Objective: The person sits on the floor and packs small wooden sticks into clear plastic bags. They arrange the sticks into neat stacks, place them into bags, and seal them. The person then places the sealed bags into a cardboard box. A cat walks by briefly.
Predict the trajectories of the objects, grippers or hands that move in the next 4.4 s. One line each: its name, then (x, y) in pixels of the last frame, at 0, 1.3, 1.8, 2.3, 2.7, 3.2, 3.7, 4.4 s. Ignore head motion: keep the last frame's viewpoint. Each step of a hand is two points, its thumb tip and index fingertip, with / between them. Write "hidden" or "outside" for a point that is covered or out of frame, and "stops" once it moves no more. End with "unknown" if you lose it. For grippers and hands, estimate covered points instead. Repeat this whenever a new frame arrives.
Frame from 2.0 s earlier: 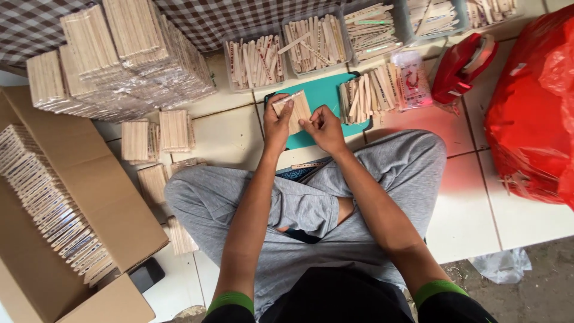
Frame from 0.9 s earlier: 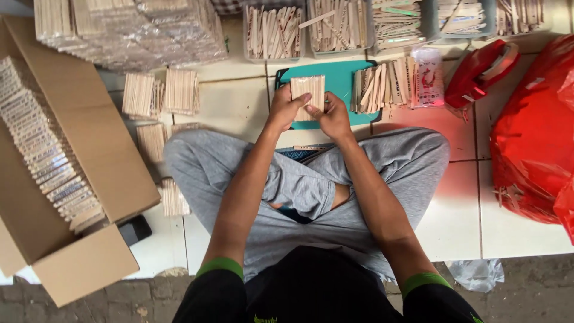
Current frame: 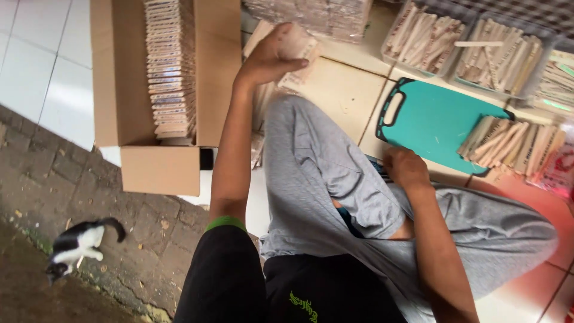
plastic-wrapped pack of wooden sticks: (297, 59) (244, 149) (244, 149) (263, 137) (228, 166) (254, 137) stops
bunch of loose wooden sticks: (479, 141) (479, 141) (479, 141) (479, 141) (452, 100) (450, 90) (476, 107) (489, 114)
left hand: (307, 63)/(292, 22) (274, 85)/(254, 70) (290, 99)/(290, 83) (275, 144)/(255, 125) (232, 166)/(217, 157) (218, 171)/(210, 167) (462, 103)/(457, 87) (435, 123)/(439, 114)
right hand: (391, 168)/(387, 167) (391, 150)/(396, 153) (393, 153)/(398, 151) (411, 145)/(413, 142) (459, 92)/(473, 97) (464, 92)/(477, 90) (470, 105)/(476, 99) (479, 122)/(500, 122)

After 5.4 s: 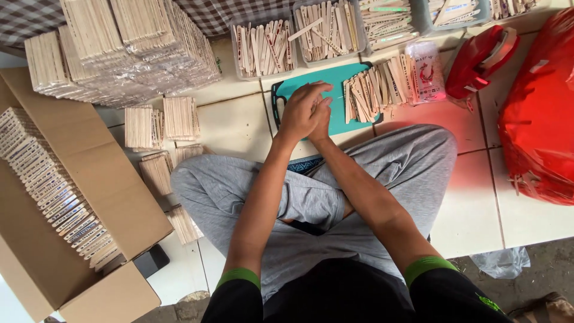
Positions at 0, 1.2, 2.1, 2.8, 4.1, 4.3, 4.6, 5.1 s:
bunch of loose wooden sticks: hidden (359, 90) hidden (323, 105) (324, 104) (322, 105) (322, 104) (320, 97)
left hand: (330, 101)/(332, 85) (318, 98)/(315, 91) (326, 97)/(318, 93) (310, 95)/(321, 97) (311, 96)/(316, 95) (313, 94)/(315, 91) (307, 94)/(314, 95) (299, 96)/(293, 93)
right hand: (298, 101)/(302, 102) (360, 93)/(373, 86) (299, 106)/(304, 101) (318, 111)/(318, 118) (309, 105)/(312, 113) (316, 114)/(316, 116) (312, 115)/(314, 112) (318, 104)/(314, 95)

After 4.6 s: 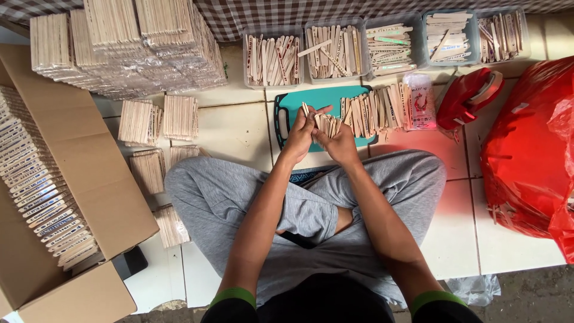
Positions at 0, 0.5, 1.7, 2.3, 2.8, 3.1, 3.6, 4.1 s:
left hand: (312, 111)/(318, 112) (303, 112)/(296, 109) (306, 105)/(306, 104) (301, 106)/(302, 102) (317, 111)/(316, 102) (306, 111)/(306, 105) (303, 107)/(308, 110) (311, 111)/(308, 105)
right hand: (314, 131)/(317, 128) (319, 122)/(317, 112) (319, 115)/(322, 109) (323, 112)/(322, 111) (314, 118)/(319, 122) (318, 115)/(321, 114) (328, 111)/(331, 110) (312, 121)/(323, 115)

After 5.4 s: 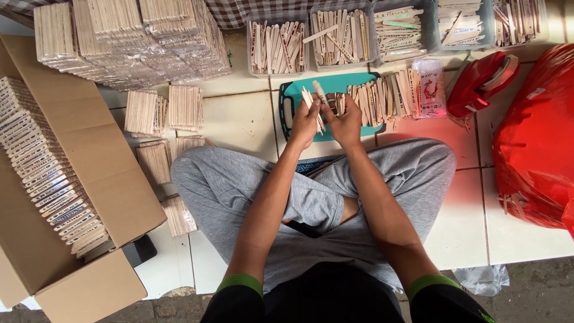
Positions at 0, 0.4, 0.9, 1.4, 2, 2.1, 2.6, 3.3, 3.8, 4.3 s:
right hand: (326, 105)/(331, 96) (314, 111)/(311, 109) (338, 105)/(340, 98) (328, 98)/(332, 99) (325, 103)/(319, 100) (322, 105)/(321, 100) (342, 101)/(337, 93) (328, 101)/(333, 100) (323, 102)/(322, 101) (326, 100)/(333, 101)

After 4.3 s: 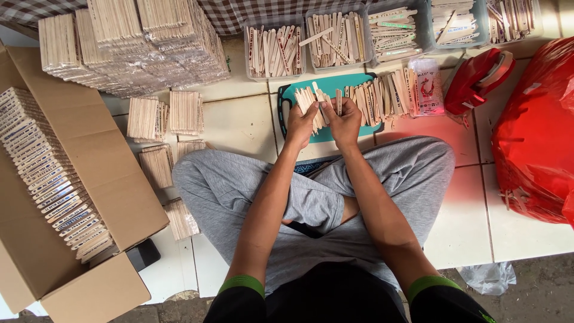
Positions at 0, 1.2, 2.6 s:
right hand: (323, 102)/(330, 102) (326, 105)/(326, 102) (317, 109)/(312, 104)

